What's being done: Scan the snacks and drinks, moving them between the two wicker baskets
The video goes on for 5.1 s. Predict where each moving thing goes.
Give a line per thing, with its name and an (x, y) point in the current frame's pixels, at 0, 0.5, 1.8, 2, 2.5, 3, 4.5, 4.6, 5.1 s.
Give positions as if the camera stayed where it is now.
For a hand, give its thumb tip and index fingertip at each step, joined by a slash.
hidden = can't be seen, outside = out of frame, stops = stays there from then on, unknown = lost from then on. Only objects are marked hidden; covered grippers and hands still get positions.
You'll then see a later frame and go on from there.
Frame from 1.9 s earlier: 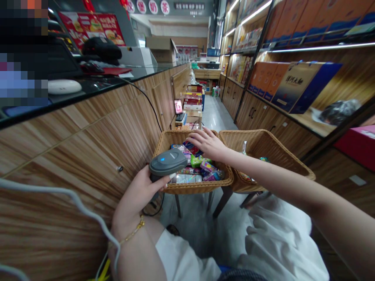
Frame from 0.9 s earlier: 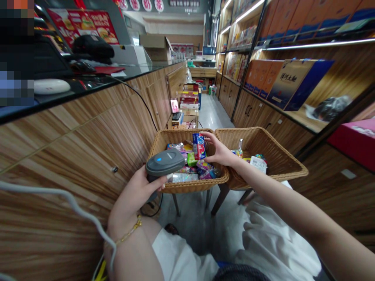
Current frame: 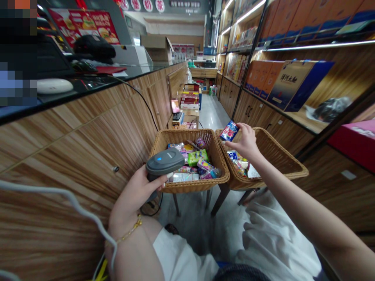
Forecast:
blue and red snack box: (229, 131) hidden (236, 149) stops
right hand: (225, 142)/(234, 125) (213, 140)/(210, 133) (206, 138)/(206, 140) (203, 144)/(205, 147) (205, 145)/(206, 148) (205, 144)/(206, 147) (206, 161)/(200, 154) (205, 157)/(198, 152) (204, 153)/(199, 147)

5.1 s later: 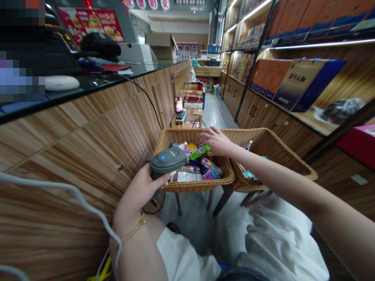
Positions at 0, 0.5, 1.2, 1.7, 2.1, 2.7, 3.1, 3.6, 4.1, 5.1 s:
green snack box: (200, 152) (199, 146) (202, 146) (235, 130) (277, 168) stops
purple candy box: (208, 163) (208, 163) (208, 163) (208, 163) (208, 163) (208, 163) (207, 159) (205, 151) (206, 149) (237, 127)
right hand: (208, 152)/(204, 147) (206, 151)/(203, 143) (208, 150)/(205, 143) (237, 134)/(237, 130) (247, 137)/(245, 136) (208, 163)/(200, 162) (205, 164)/(206, 159) (210, 153)/(204, 148) (210, 152)/(206, 145) (237, 132)/(238, 123)

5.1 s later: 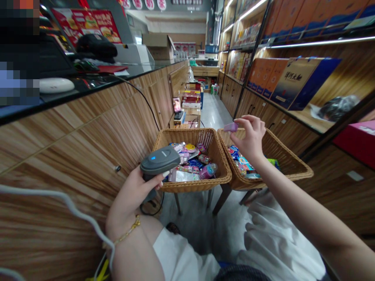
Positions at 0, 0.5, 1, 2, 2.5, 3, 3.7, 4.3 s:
gray barcode scanner: (160, 161) (156, 161) (150, 161) (161, 162) stops
clear pink candy bottle: (179, 148) (179, 148) (179, 148) (193, 148) (196, 147) (197, 148) (198, 145) (233, 129)
left hand: (168, 174)/(160, 176) (167, 173)/(159, 172) (161, 172)/(153, 173) (168, 173)/(160, 173) stops
right hand: (232, 132)/(233, 123) (203, 149)/(201, 145) (186, 147)/(180, 141) (200, 152)/(200, 147) (203, 151)/(202, 145) (203, 150)/(202, 145) (205, 148)/(204, 142) (232, 132)/(231, 124)

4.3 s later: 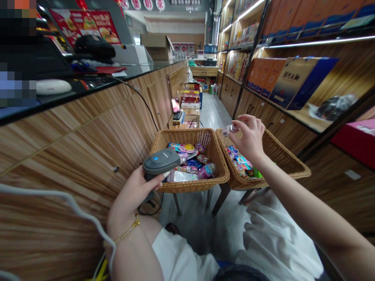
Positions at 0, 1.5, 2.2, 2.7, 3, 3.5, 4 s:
gray barcode scanner: (161, 162) (162, 162) (158, 164) (157, 163) (156, 163) (158, 163) (150, 162)
clear pink candy bottle: (230, 130) (247, 161) (247, 161) (247, 161) (247, 161) (247, 161) hidden
colorful candy bottle with blue band: (206, 171) (198, 146) (199, 143) (199, 143) (211, 133) (239, 154) hidden
left hand: (167, 173)/(160, 173) (167, 175)/(161, 174) (165, 177)/(158, 180) (165, 177)/(157, 180) (164, 177)/(157, 180) (166, 175)/(158, 179) (159, 174)/(152, 176)
right hand: (230, 132)/(229, 124) (205, 145)/(201, 155) (206, 141)/(204, 158) (207, 141)/(205, 158) (218, 135)/(213, 143) (238, 137)/(239, 131) (194, 151)/(190, 144)

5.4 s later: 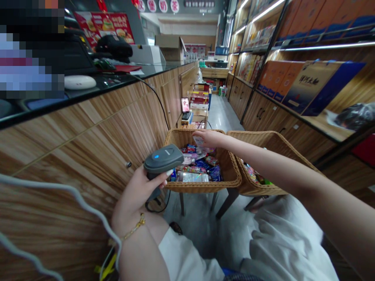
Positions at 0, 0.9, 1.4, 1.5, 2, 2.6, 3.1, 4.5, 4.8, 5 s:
gray barcode scanner: (163, 159) (167, 160) (171, 160) (170, 159) (170, 159) (172, 160) (175, 160) (171, 159) (170, 158) (168, 159)
white-backed candy blister pack: (200, 142) (209, 144) (209, 143) (208, 142) (208, 144) (209, 145) (202, 151) (252, 129) (249, 153) (249, 153)
left hand: (173, 172)/(165, 173) (175, 173)/(168, 173) (178, 172)/(170, 173) (178, 172)/(170, 173) (177, 172)/(169, 174) (180, 173)/(171, 174) (183, 175)/(174, 173) (180, 171)/(171, 174) stops
right hand: (204, 144)/(192, 136) (219, 146)/(210, 136) (215, 146)/(208, 132) (214, 145)/(209, 129) (213, 147)/(208, 133) (212, 152)/(208, 136) (210, 163)/(208, 141) (249, 135)/(269, 112) (249, 137)/(263, 116) (233, 140)/(236, 120)

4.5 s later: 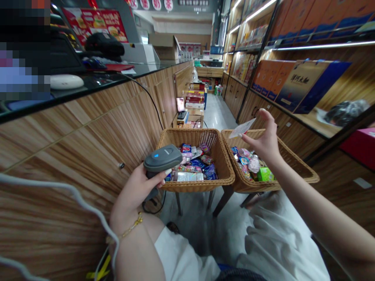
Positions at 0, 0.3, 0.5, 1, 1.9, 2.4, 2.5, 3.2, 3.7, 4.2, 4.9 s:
white-backed candy blister pack: (243, 128) (238, 150) stops
clear pink candy bottle: (186, 158) (186, 158) (186, 158) (186, 158) (183, 149) (193, 146) (193, 146) (201, 142) (202, 142) (230, 129) (241, 152)
right hand: (241, 134)/(259, 111) (241, 136)/(254, 115) (225, 139)/(228, 119) (191, 161)/(185, 152) (190, 154)/(187, 149) (200, 152)/(198, 150) (200, 151)/(199, 150) (208, 134)/(207, 147) (209, 135)/(206, 147) (235, 125)/(237, 131) (196, 152)/(195, 147)

